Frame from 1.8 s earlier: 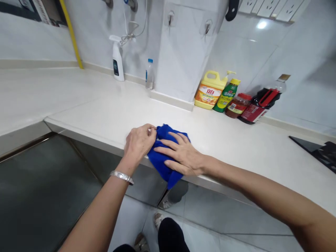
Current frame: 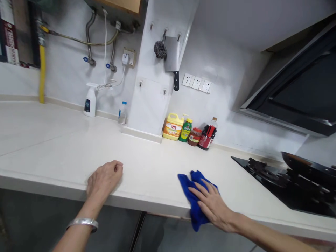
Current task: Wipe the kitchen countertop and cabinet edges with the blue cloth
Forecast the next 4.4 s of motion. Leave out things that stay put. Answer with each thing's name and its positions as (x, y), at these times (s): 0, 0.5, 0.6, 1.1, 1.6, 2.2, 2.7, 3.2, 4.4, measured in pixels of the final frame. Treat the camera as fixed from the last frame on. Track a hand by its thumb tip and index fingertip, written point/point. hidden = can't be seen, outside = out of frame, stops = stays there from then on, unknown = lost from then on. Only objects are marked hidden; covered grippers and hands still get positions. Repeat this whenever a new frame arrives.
blue cleaning cloth: (198, 196) (135, 160) (138, 157) (194, 157) (240, 181) (184, 190) (155, 155) (195, 152) (177, 184)
left hand: (118, 165)/(121, 168) (115, 163)/(118, 164) (115, 163)/(117, 163) (115, 160)/(111, 159) (118, 162)/(117, 163) (117, 165)/(119, 165) (116, 166)/(116, 166) (120, 161)/(117, 164) unknown
right hand: (198, 203)/(189, 189) (130, 167)/(127, 159) (134, 161)/(132, 154) (190, 157)/(189, 153) (233, 180)/(231, 175) (183, 199)/(175, 184) (151, 158)/(148, 152) (190, 151)/(190, 149) (161, 190)/(159, 178)

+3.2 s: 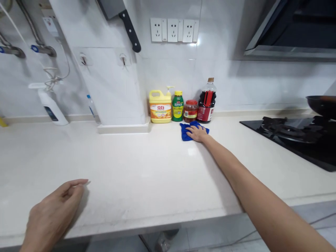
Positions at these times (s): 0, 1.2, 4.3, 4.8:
blue cleaning cloth: (193, 131) (172, 182) (7, 237) outside
right hand: (186, 132)/(186, 128) (152, 196)/(151, 178) outside outside

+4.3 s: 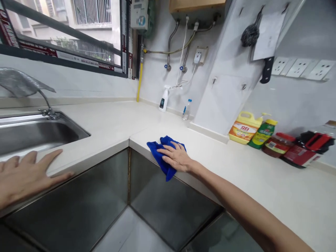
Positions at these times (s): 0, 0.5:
blue cleaning cloth: (167, 155) (151, 136)
right hand: (162, 158)/(158, 151) (142, 137)/(143, 133)

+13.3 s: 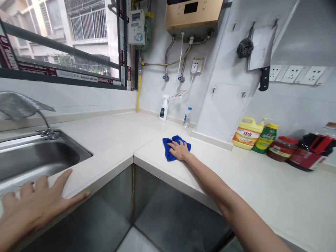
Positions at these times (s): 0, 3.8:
blue cleaning cloth: (175, 147) (222, 162)
left hand: (86, 186)/(64, 169) outside
right hand: (169, 150)/(168, 144) (209, 159)/(211, 156)

